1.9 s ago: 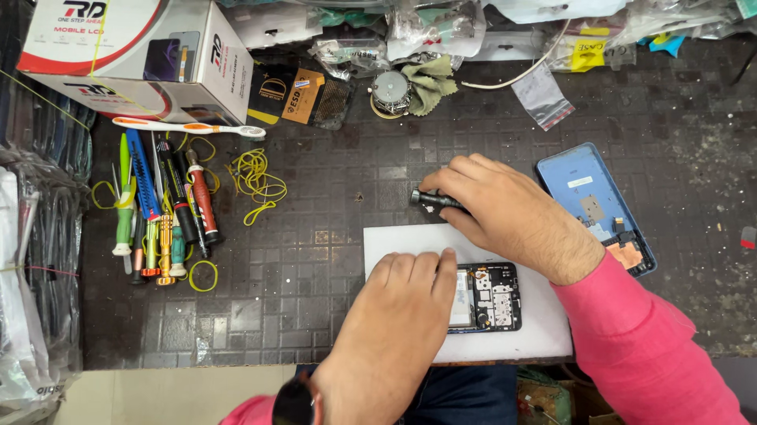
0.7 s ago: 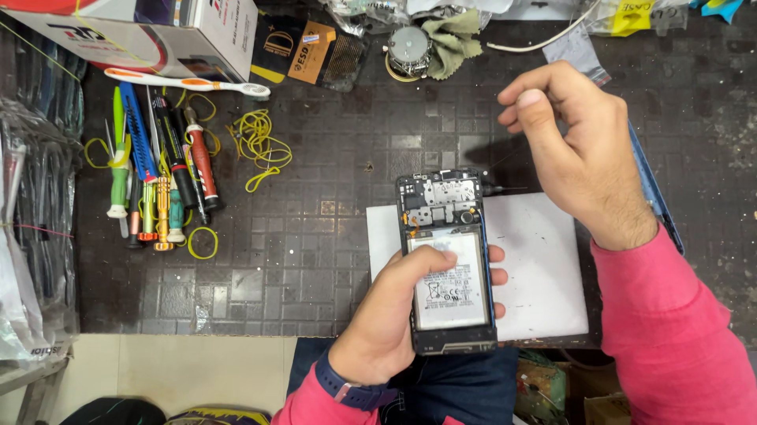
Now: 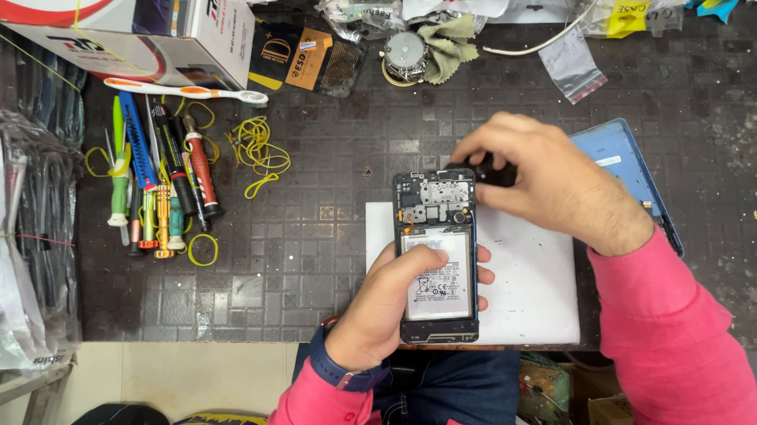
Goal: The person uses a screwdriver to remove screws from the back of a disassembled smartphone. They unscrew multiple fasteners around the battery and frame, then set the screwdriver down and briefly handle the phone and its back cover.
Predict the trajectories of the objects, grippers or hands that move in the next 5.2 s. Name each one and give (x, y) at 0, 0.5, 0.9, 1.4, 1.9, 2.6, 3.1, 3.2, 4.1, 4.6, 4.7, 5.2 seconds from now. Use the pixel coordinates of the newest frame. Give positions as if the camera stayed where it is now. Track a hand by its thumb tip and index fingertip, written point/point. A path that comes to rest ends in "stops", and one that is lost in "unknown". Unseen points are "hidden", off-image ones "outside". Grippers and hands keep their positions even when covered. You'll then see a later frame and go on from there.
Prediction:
opened smartphone with exposed white battery: (436, 256) (435, 253) (445, 248) (447, 250) (472, 244) stops
dark gray ribbed metal screwdriver: (485, 174) (473, 170) (552, 91) (589, 259) (606, 273) (483, 312) (466, 327) (455, 327) (448, 333) (451, 331) (454, 334) (460, 334)
left hand: (439, 253)/(471, 231) (431, 247)/(467, 225) (439, 234)/(470, 215) (454, 256)/(468, 215) (470, 256)/(434, 214) (392, 255)/(395, 245) (396, 268)/(420, 241) (400, 267)/(434, 246) (403, 268)/(442, 252) (407, 271)/(442, 255) stops
right hand: (470, 189)/(458, 158) (474, 182)/(465, 154) (537, 98)/(573, 61) (576, 264)/(644, 214) (591, 276)/(654, 237) (466, 329)/(524, 292) (457, 336)/(494, 311) (448, 337)/(472, 321) (436, 347)/(462, 341) (450, 335)/(464, 329) (445, 351)/(466, 342) (452, 338)/(477, 338)

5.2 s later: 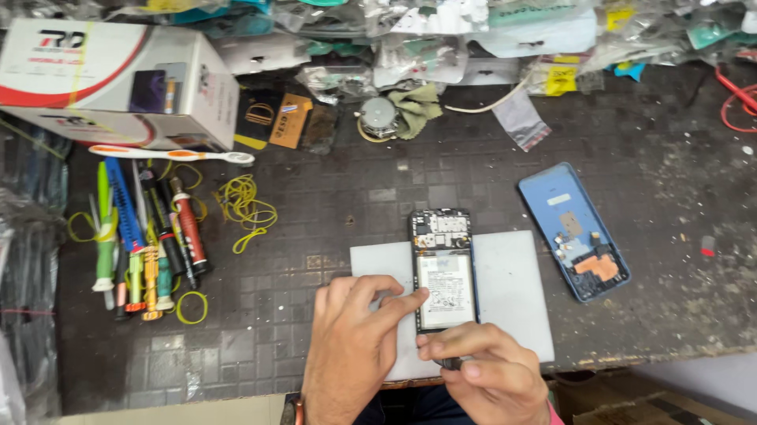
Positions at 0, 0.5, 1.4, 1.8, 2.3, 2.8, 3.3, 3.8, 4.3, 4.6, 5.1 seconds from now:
left hand: (395, 310)/(423, 289) (400, 312)/(429, 293) (402, 315)/(427, 297) (403, 313)/(431, 298) (393, 298)/(396, 287) (393, 290)/(404, 274) (400, 325)/(424, 300) (401, 315)/(424, 288) stops
right hand: (442, 367)/(465, 363) (443, 345)/(447, 342) (438, 331)/(438, 331) (446, 331)/(450, 334) unknown

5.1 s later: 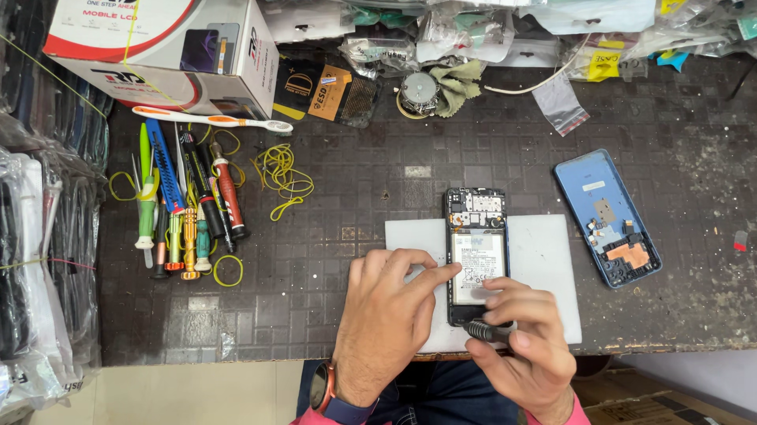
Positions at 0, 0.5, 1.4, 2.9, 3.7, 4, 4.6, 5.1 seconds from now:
right hand: (469, 341)/(517, 325) (475, 331)/(518, 320) (489, 331)/(523, 317) (471, 347)/(525, 333) (471, 346)/(524, 337) (484, 342)/(525, 339) (489, 332)/(529, 331) (474, 341)/(529, 326)

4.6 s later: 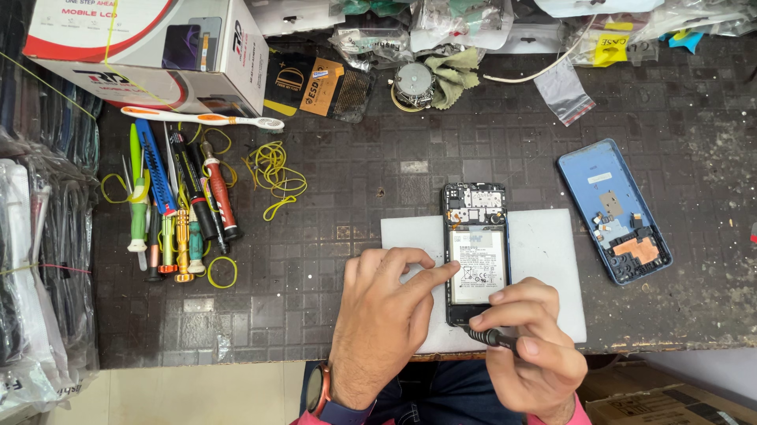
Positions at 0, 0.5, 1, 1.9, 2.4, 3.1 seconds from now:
dark gray ribbed metal screwdriver: (493, 338) (493, 334) (551, 310) (557, 291) (613, 319) (601, 305)
left hand: (424, 292)/(453, 264) (426, 291)/(454, 263) (449, 311)/(458, 285) (460, 330)/(460, 312) (571, 272)/(561, 252) (589, 201)/(596, 187)
right hand: (487, 331)/(527, 332) (473, 340)/(527, 327) (540, 314)/(619, 280) (547, 301)/(613, 251) (598, 324)/(684, 299) (594, 313)/(666, 276)

